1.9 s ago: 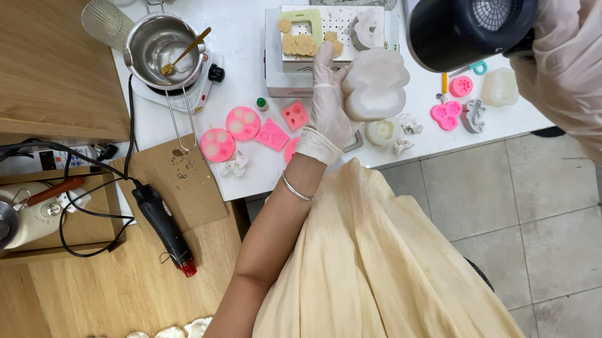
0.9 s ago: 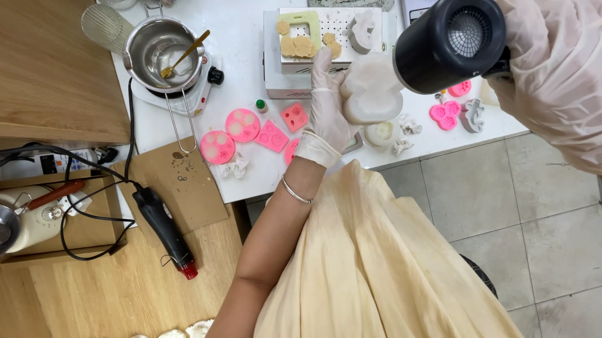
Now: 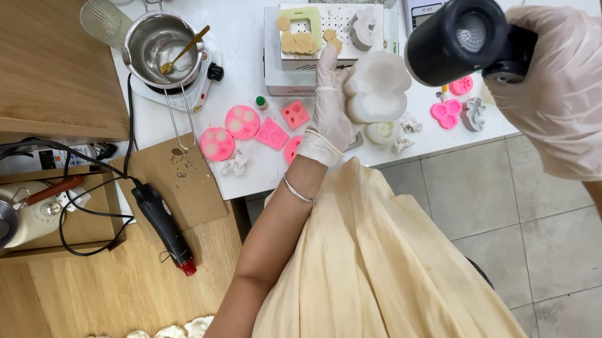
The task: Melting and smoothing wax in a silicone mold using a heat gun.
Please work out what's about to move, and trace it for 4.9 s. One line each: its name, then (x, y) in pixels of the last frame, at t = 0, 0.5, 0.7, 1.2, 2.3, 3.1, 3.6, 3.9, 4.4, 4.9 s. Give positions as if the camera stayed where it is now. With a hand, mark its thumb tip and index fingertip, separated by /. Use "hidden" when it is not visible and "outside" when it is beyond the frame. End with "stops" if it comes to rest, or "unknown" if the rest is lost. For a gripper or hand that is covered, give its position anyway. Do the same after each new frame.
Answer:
black handheld fan: (468, 42) (428, 144) (392, 167) (382, 171) (379, 186) (383, 161) (390, 145) (389, 148) (369, 156) (384, 155)
translucent white flower-shaped silicone mold: (377, 86) (372, 114) (369, 119) (367, 118) (361, 117) (359, 114) (352, 117) (350, 115) (352, 108) (351, 108)
left hand: (323, 50)/(369, 57) (341, 81)/(370, 83) (346, 95)/(358, 89) (355, 102)/(360, 96) (348, 94)/(353, 90) (328, 88)/(355, 89) (327, 89)/(354, 90) (329, 89)/(352, 89) (329, 88)/(349, 88) (332, 87)/(351, 85)
right hand: (479, 60)/(494, 38) (408, 168)/(418, 154) (388, 189)/(409, 168) (374, 194)/(400, 172) (378, 204)/(395, 182) (373, 181)/(396, 165) (374, 175)/(410, 147) (368, 176)/(406, 150) (367, 178)/(398, 150) (375, 181)/(401, 151)

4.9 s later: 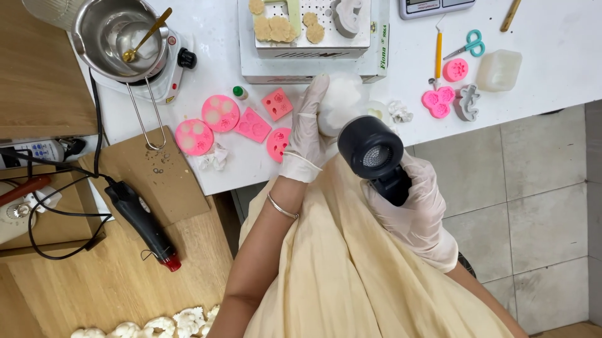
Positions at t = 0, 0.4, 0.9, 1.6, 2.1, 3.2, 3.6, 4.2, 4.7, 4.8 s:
black handheld fan: (375, 157) (406, 122) (395, 109) (445, 157) (489, 107) (288, 155) (277, 165) (271, 160) stops
translucent white flower-shaped silicone mold: (340, 103) (340, 107) (335, 108) (377, 135) (408, 114) (245, 164) (252, 161) (240, 164) (250, 152) (250, 152)
left hand: (318, 81)/(340, 76) (316, 82)/(335, 79) (311, 82)/(328, 81) (369, 108)/(377, 107) (424, 131)/(398, 83) (266, 178)/(223, 153) (264, 169)/(228, 145) (256, 180)/(206, 159) (242, 179)/(226, 159) (230, 171)/(226, 167)
right hand: (365, 184)/(393, 155) (390, 158)/(417, 122) (389, 150)/(409, 105) (421, 184)/(452, 160) (473, 142)/(493, 111) (297, 187)/(296, 156) (281, 193)/(287, 165) (275, 189)/(284, 157) (284, 189)/(284, 151) (287, 187)/(287, 149)

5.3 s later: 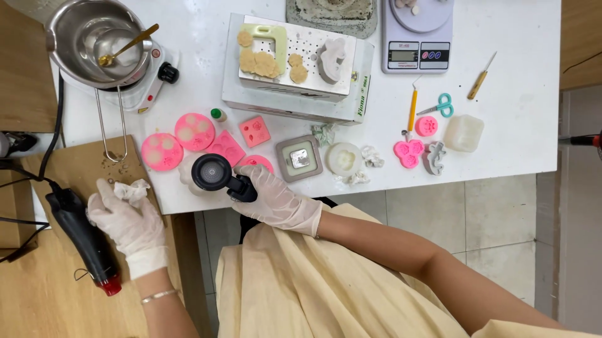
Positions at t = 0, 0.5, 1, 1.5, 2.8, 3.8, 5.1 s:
black handheld fan: (221, 177) (203, 200) (190, 201) (176, 208) (184, 201) (185, 206) (185, 207)
crumpled white tissue: (132, 192) (127, 204) stops
yellow-handled sculpting tool: (412, 110) (412, 110) (412, 106) (423, 102) (242, 174) hidden hidden
left hand: (139, 199)/(98, 184) (224, 198)/(216, 188) (223, 209)/(195, 203) (206, 222)/(176, 211) (206, 222)/(181, 210) (202, 225)/(181, 216) (203, 226)/(180, 219)
right hand: (235, 201)/(239, 168) (246, 221)/(224, 189) (410, 95)/(423, 97) (410, 108)/(408, 104) (235, 182)/(238, 167) (215, 153)/(201, 148) (233, 150)/(208, 156)

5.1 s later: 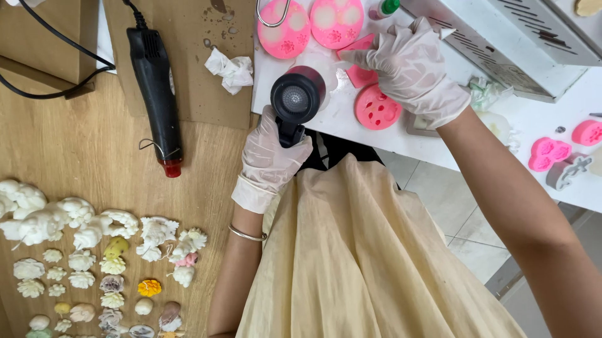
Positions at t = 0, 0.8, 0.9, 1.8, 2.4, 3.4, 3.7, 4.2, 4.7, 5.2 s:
black handheld fan: (295, 103) (294, 106) (294, 105) (291, 104) (294, 107) (281, 92) (292, 87) (290, 89) (289, 89) (283, 98)
left hand: (309, 138)/(283, 115) (308, 139)/(284, 116) (308, 139)/(284, 116) (307, 140)/(279, 114) (305, 142)/(281, 119) (302, 129)/(279, 94) (308, 125)/(286, 85) (306, 125)/(281, 84) (304, 125)/(282, 85) (298, 134)/(274, 102)
right hand: (382, 57)/(347, 48) (384, 71)/(343, 59) (383, 73)/(345, 62) (345, 83)/(353, 69) outside (356, 108)/(347, 66) (356, 105)/(342, 62) (355, 110)/(346, 71) (352, 107)/(337, 65) (350, 98)/(331, 64)

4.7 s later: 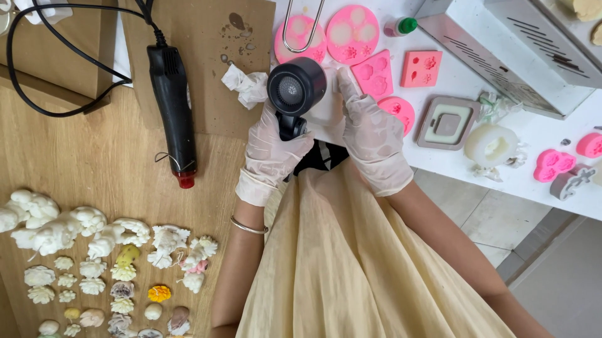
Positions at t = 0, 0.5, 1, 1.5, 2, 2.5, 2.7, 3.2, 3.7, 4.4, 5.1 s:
black handheld fan: (294, 95) (288, 104) (280, 106) stops
left hand: (309, 131)/(287, 91) (303, 140)/(279, 107) (297, 144)/(268, 104) (296, 143)/(269, 107) (296, 144)/(268, 108) (295, 144)/(268, 112) stops
right hand: (357, 113)/(343, 71) (355, 104)/(337, 70) (350, 93)/(323, 63) (347, 86)/(320, 68) (345, 84)/(325, 70) (349, 78)/(312, 67) (348, 76)/(309, 64) (342, 73)/(310, 74) (330, 77)/(325, 73) (326, 84)/(338, 73) (361, 86)/(332, 87)

